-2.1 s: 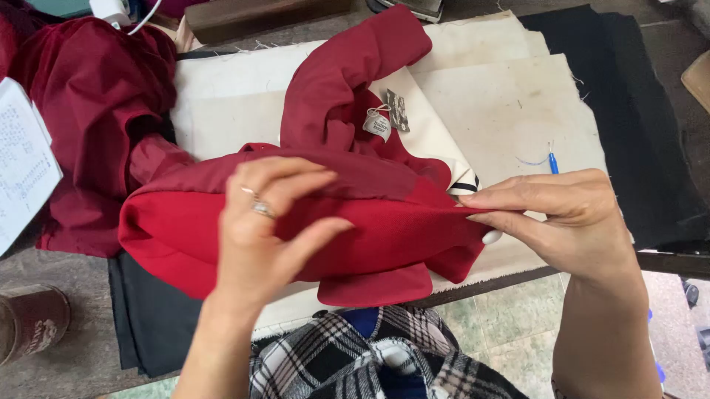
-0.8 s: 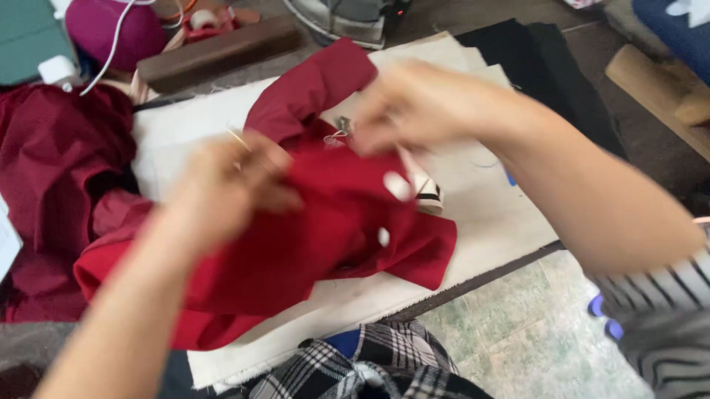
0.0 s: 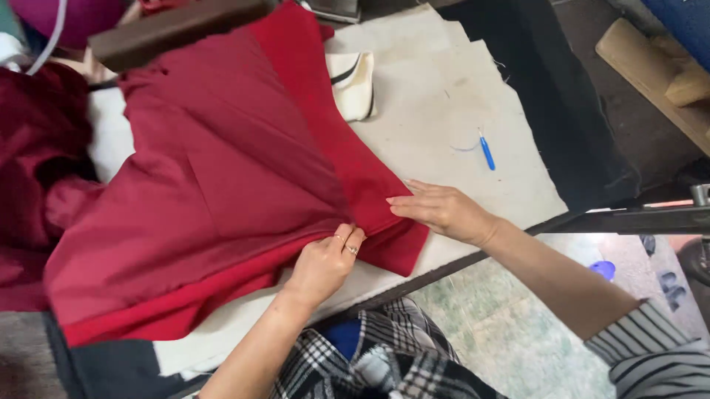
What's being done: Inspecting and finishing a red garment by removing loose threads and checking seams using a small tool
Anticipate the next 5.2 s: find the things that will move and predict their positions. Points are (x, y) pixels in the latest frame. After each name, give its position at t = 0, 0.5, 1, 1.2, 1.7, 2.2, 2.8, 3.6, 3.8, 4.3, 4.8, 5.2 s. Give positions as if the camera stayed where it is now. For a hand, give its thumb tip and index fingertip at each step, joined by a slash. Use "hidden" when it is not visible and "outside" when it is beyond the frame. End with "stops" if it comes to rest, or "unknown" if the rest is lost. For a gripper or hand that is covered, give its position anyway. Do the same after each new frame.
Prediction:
red lined jacket: (233, 183) (271, 177) (295, 180) (297, 182) (298, 180) (301, 180) (301, 175) (302, 174) (299, 175) (306, 175) (293, 172) (284, 172)
left hand: (349, 243)/(360, 231) (410, 206)/(415, 194) (414, 218)/(415, 208) (418, 218)/(416, 208) (435, 261)/(417, 209) (434, 235)/(425, 224) (430, 192)/(428, 180) (430, 200)/(437, 189) stops
right hand: (409, 216)/(389, 212) (450, 167)/(438, 167) (450, 180)/(440, 178) (451, 173)/(441, 172) (433, 196)/(443, 171) (421, 205)/(442, 170) (423, 205)/(442, 169) (427, 206)/(442, 168) (489, 163)/(482, 148) (455, 179)/(455, 176) (540, 108)/(540, 84) (381, 120)/(377, 109)

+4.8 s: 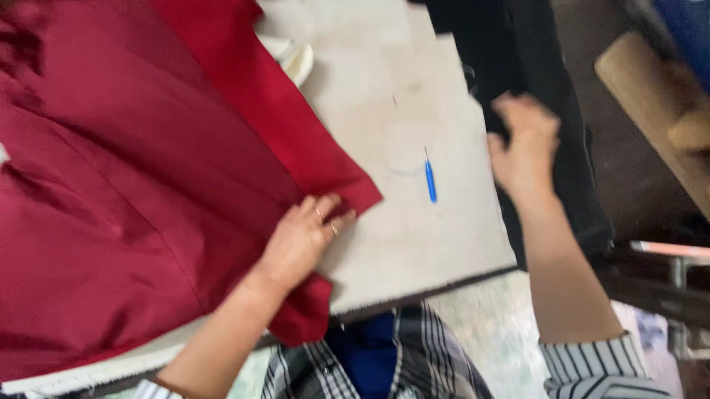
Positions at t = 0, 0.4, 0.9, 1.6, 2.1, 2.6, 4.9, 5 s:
red lined jacket: (144, 183) (140, 179) (151, 180) (139, 182) (151, 179) (148, 182) outside outside
left hand: (332, 231)/(348, 222) (332, 231)/(352, 219) (330, 230)/(350, 219) (329, 230)/(281, 167) (329, 228)/(282, 166) (328, 226)/(281, 165) outside outside
right hand: (494, 135)/(496, 106) (291, 125)/(293, 108) (325, 74)/(319, 58) (329, 187)/(318, 154) (432, 161)/(413, 171) (443, 155)/(440, 167) unknown

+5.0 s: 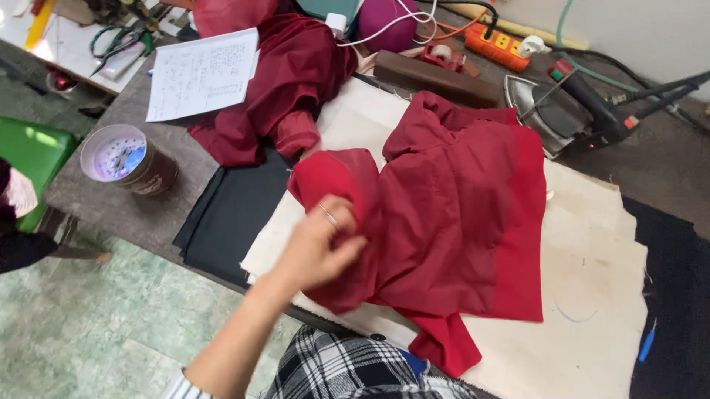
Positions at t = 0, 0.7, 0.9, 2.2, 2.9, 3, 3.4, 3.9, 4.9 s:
red lined jacket: (433, 222) (419, 230) (424, 224) (431, 214) (429, 212) (431, 211) (425, 213) (416, 211) (432, 208)
left hand: (363, 242)/(352, 234) (352, 268)/(358, 272) (321, 220)/(328, 217) (362, 286)/(385, 284) (348, 302)/(361, 303) (352, 264)/(352, 269) (338, 216)/(330, 180) (311, 210)/(322, 207) (359, 197)/(363, 204)
right hand: (668, 287)/(631, 280) (421, 207)/(423, 202) (457, 199)/(457, 197) (457, 215)/(450, 208) (411, 217)/(418, 210) (407, 236)/(417, 235) (335, 313)/(340, 314) (331, 258)/(341, 241) (410, 241)/(400, 218)

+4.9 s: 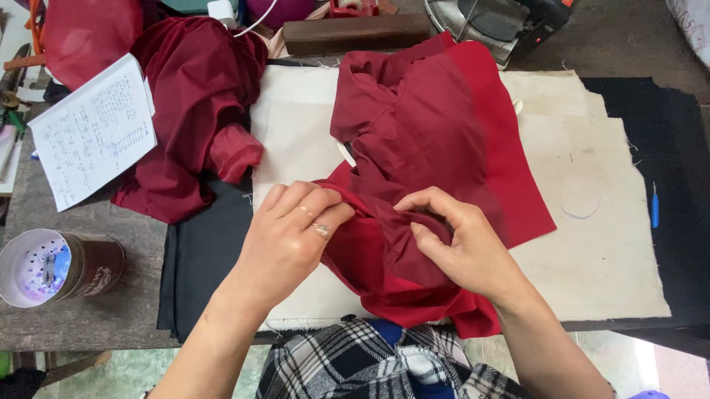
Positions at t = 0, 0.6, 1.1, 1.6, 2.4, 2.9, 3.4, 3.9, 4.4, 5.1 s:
red lined jacket: (427, 183) (434, 176) (428, 179) (425, 180) (389, 213) (368, 175) (447, 154) (386, 169) (365, 200) (334, 204)
left hand: (341, 208)/(349, 212) (369, 201)/(373, 194) (388, 245)/(376, 217) (341, 232)/(358, 223) (61, 238)/(79, 222) (341, 205)/(168, 71) (302, 257)/(282, 212) (230, 249)/(233, 210) (443, 191)/(455, 181) (449, 228)/(439, 245)
right hand: (417, 227)/(396, 208) (418, 214)/(416, 201) (419, 217)/(418, 222) (421, 210)/(422, 182) (469, 195)/(467, 181) (473, 144)/(484, 119) outside outside (520, 233)/(525, 242) (491, 233)/(494, 242)

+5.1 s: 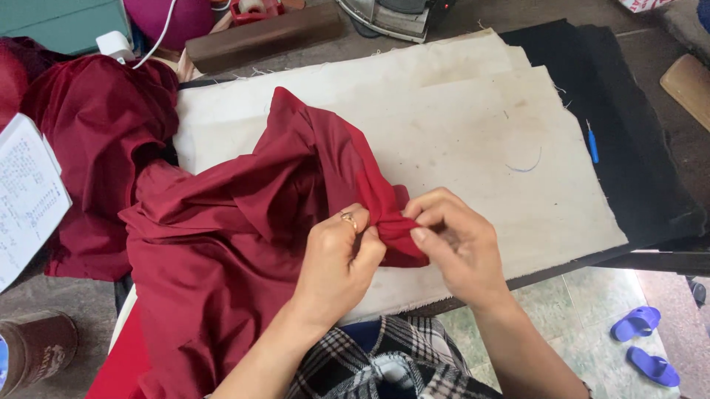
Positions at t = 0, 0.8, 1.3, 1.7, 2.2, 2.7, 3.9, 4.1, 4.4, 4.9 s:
left hand: (373, 230)/(368, 249) (371, 239)/(368, 230) (388, 238)/(395, 240) (402, 244)/(388, 238) (396, 241)/(399, 245) (400, 236)/(395, 239) (399, 225)/(372, 214) (399, 222)/(371, 210) (399, 234)/(376, 212) (395, 236)/(378, 215)
right hand: (412, 227)/(417, 235) (394, 238)/(393, 241) (411, 226)/(409, 234) (413, 224)/(415, 228) (417, 222)/(415, 226) (416, 217)/(418, 211) (418, 231)/(420, 228) (421, 231)/(418, 221) (413, 238)/(417, 229) (434, 240)/(432, 243)

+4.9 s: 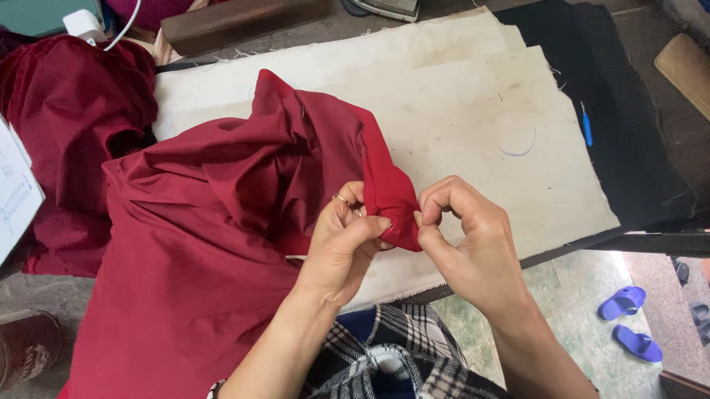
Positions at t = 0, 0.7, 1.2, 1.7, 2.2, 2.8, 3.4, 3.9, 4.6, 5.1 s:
red lined jacket: (222, 231) (224, 231) (221, 229) (224, 227) (229, 225) (226, 228) (254, 179) (268, 153) (188, 234) (180, 243)
blue seam ripper: (587, 127) (587, 127) (587, 127) (587, 127) (587, 127) (587, 127) (587, 127) (592, 112) (364, 219) (346, 238)
left hand: (391, 223)/(373, 201) (390, 203)/(383, 198) (407, 218)/(391, 179) (400, 216)/(391, 180) (403, 217)/(399, 201) (383, 217)/(380, 211) (405, 206)/(398, 195) (391, 182)/(382, 180) (326, 229)/(334, 220) (318, 245)/(329, 238)
right hand: (432, 226)/(430, 229) (415, 222)/(404, 204) (419, 216)/(407, 203) (417, 209)/(408, 207) (427, 211)/(425, 220) (407, 226)/(406, 221) (416, 208)/(406, 205) (598, 125)/(589, 123) (377, 228)/(350, 213) (362, 242)/(337, 227)

